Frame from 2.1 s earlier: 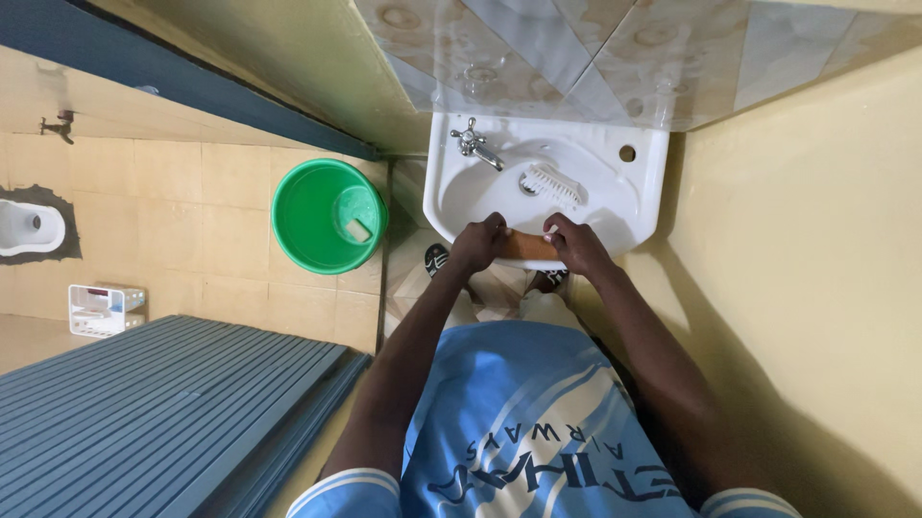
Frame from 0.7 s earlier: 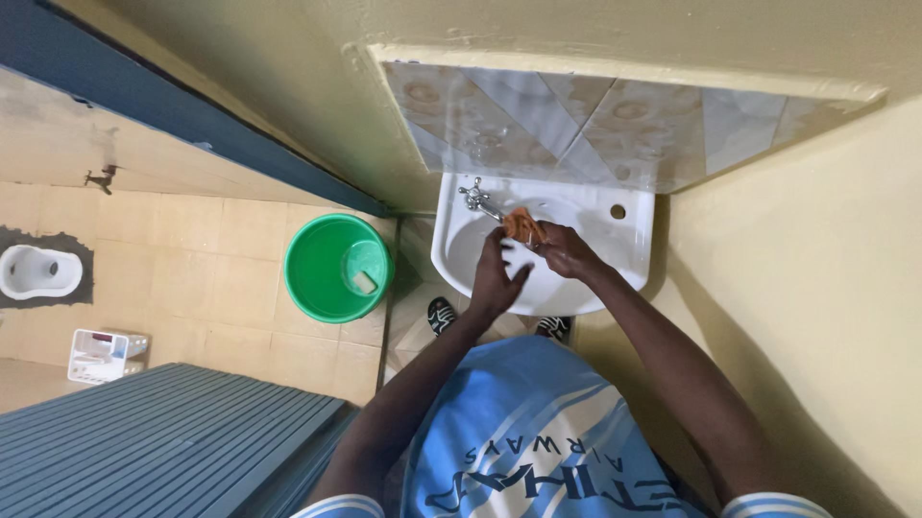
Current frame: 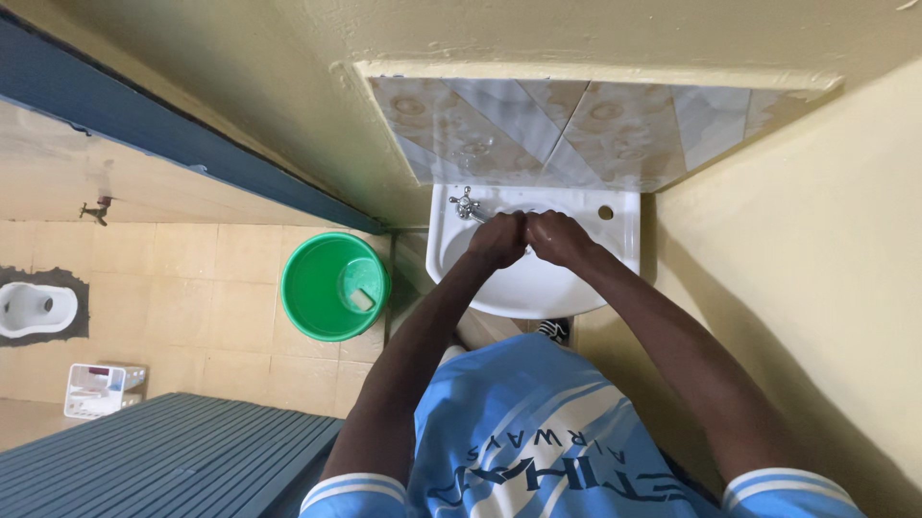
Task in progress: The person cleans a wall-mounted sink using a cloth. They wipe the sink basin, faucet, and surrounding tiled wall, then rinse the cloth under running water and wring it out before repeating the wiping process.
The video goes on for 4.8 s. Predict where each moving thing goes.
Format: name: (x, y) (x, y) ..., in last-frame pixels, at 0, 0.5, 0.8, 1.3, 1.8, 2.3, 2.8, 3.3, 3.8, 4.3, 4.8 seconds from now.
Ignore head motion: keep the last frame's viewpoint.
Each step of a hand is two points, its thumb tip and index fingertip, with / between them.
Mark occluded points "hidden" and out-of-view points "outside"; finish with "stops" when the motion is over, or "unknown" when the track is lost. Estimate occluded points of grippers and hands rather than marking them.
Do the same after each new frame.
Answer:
orange cleaning cloth: hidden hidden hidden (525, 242) (528, 228) (529, 229) (529, 221) (531, 233) (534, 223) (507, 232) (518, 221)
left hand: (520, 241)/(516, 230) (528, 254)/(519, 238) (509, 248)/(524, 218) (521, 235)/(518, 225) (524, 238)/(526, 234) (541, 251)/(529, 249) (513, 216)/(512, 215) (503, 210)/(503, 213) (527, 229)/(513, 219) (492, 205)/(491, 204) (497, 195)/(476, 192)
right hand: (532, 236)/(534, 232) (533, 238)/(523, 223) (535, 232)/(527, 233) (530, 254)/(527, 240) (534, 226)/(533, 221) (533, 223)/(531, 212) (517, 233)/(539, 214) (546, 221)/(529, 223) (538, 226)/(548, 212) (531, 245)/(535, 211) (534, 225)/(531, 211)

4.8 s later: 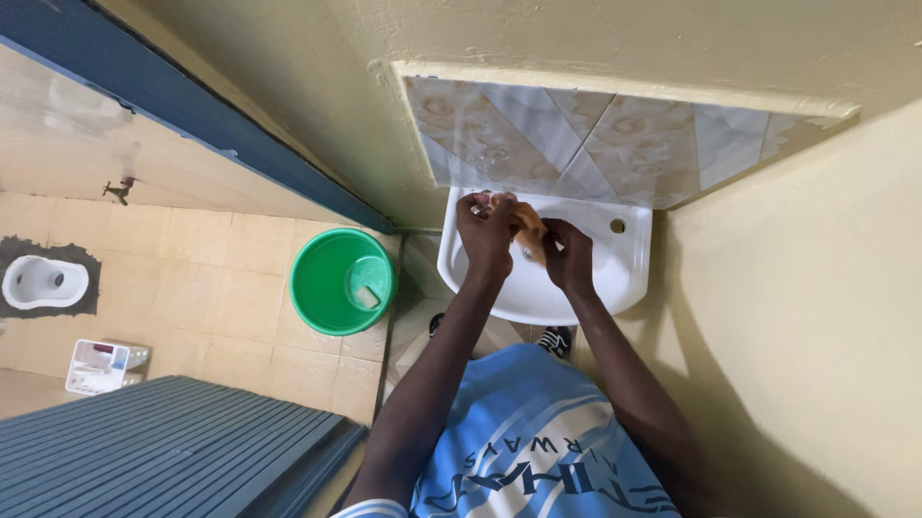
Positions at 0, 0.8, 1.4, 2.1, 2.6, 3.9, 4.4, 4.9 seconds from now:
orange cleaning cloth: (529, 229) (519, 238) (560, 230) (543, 239) (517, 222) (465, 121) (504, 115) (559, 110)
left hand: (510, 201)/(489, 197) (496, 250)/(480, 214) (517, 251)/(513, 245) (485, 232)/(480, 223) (500, 226)/(512, 219) (529, 111)/(469, 104) (562, 123)/(509, 94) (604, 141)/(607, 111)
right hand: (544, 233)/(541, 219) (541, 242)/(544, 230) (586, 236)/(584, 218) (612, 224)/(618, 218) (514, 260)/(521, 230) (577, 137)/(585, 115) (726, 114)/(719, 112) (736, 97)/(735, 103)

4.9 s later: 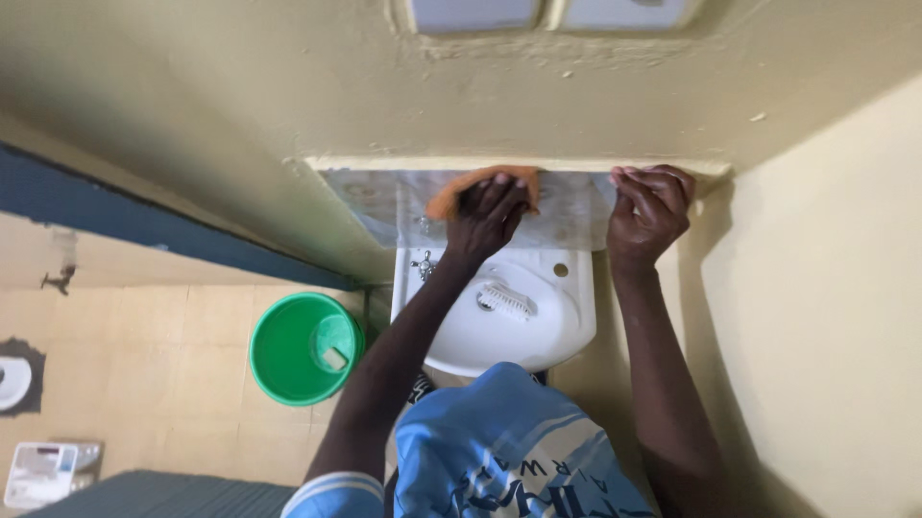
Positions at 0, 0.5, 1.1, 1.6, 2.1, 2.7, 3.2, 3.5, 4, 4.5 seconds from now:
orange cleaning cloth: (480, 187) (534, 207) (506, 228) (536, 186) (609, 194) (499, 233) (557, 235) (470, 248) (524, 252) (415, 232)
left hand: (525, 209)/(520, 185) (589, 213)/(592, 199) (525, 230)/(539, 217) (567, 203)/(599, 181) (606, 215)/(627, 192) (509, 252)/(519, 225) (555, 272)/(570, 238) (475, 288)/(484, 248) (537, 278)/(532, 250) (450, 234)/(408, 228)
right hand: (614, 172)/(613, 178) (629, 173)/(624, 167) (626, 178)/(617, 166) (637, 174)/(635, 170) (649, 246)/(652, 241) (612, 302)/(612, 296) (573, 306)/(575, 297) (581, 327)/(580, 320) (529, 320)/(524, 319) (536, 337)/(560, 307)

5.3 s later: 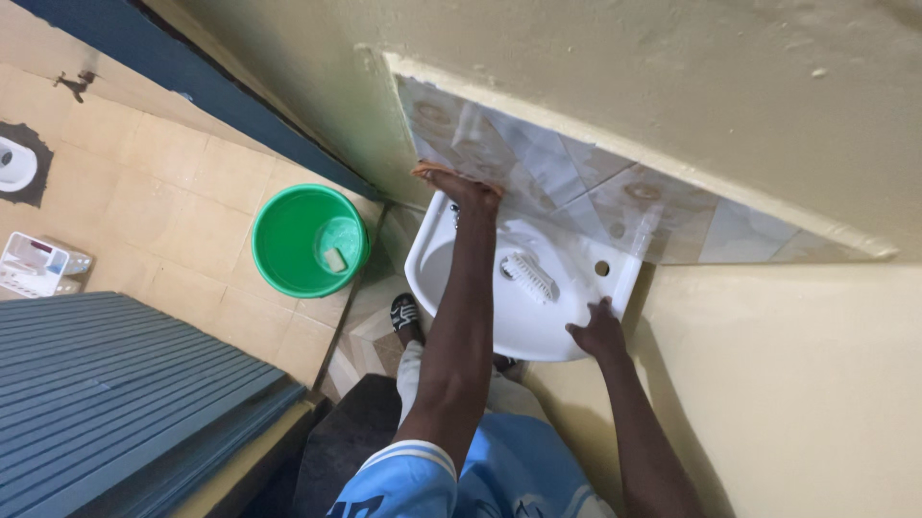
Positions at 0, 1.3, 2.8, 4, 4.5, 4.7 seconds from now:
orange cleaning cloth: (455, 176) (465, 174) (491, 190) (572, 226) (548, 217) (545, 216)
left hand: (417, 175)/(446, 146) (433, 153)/(461, 130) (462, 172)/(507, 158) (540, 214)/(581, 202) (526, 199)/(557, 191) (535, 196)/(565, 202)

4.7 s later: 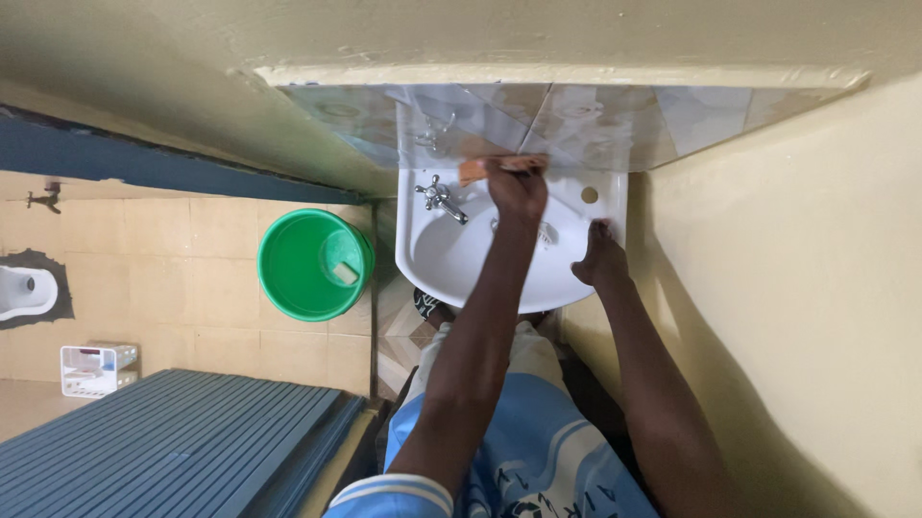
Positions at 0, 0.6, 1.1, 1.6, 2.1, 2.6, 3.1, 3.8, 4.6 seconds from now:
orange cleaning cloth: (497, 167) (517, 221) (463, 210) (424, 209) (401, 81) (306, 89) (363, 150) (365, 151) (347, 114)
left hand: (481, 151)/(510, 145) (491, 222)/(500, 202) (429, 220)/(457, 205) (371, 217)/(424, 182) (470, 118)/(462, 69) (339, 103)/(276, 71) (363, 142)/(316, 148) (364, 133)/(326, 136) (419, 129)/(337, 90)
right hand: (577, 264)/(602, 217) (570, 223)/(563, 203) (462, 221)/(459, 195) (443, 274)/(437, 242) (532, 158)/(538, 138) (531, 112)/(530, 87) (538, 86)/(544, 68) (529, 81)/(524, 75) (466, 126)/(468, 138)

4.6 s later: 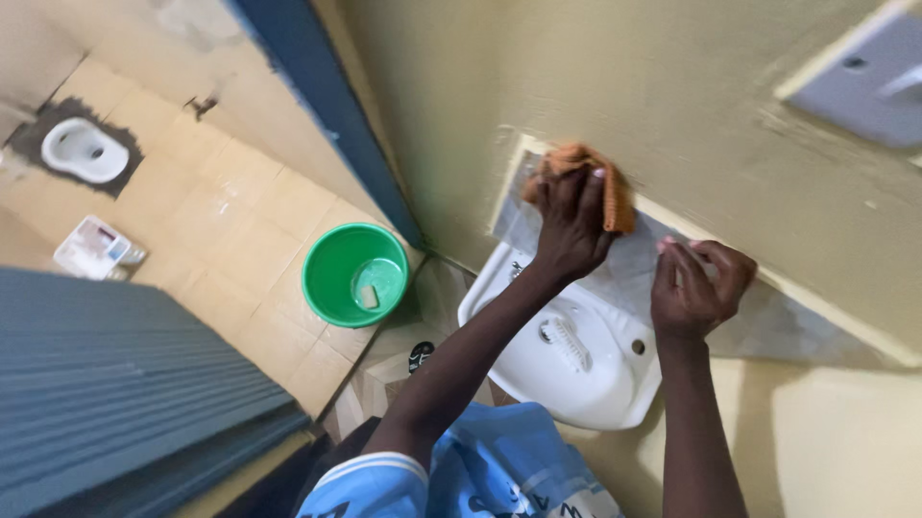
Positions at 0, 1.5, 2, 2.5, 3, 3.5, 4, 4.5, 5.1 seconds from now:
orange cleaning cloth: (582, 180) (481, 235) (466, 218) (576, 185) (776, 262) (894, 315) (811, 326) (702, 314) (674, 264)
left hand: (617, 217)/(597, 164) (448, 217)/(468, 219) (467, 215)/(460, 216) (617, 226)/(592, 179) (724, 292)/(783, 286) (839, 340)/(890, 337) (800, 344)/(841, 344) (711, 329)/(730, 328) (648, 269)/(691, 280)
right hand: (670, 235)/(671, 243) (540, 225)/(539, 225) (543, 228)/(544, 227) (641, 231)/(645, 242) (853, 318)/(841, 318) (886, 350)/outside (813, 395)/(827, 391) (689, 432)/(697, 428) (650, 349)/(657, 343)

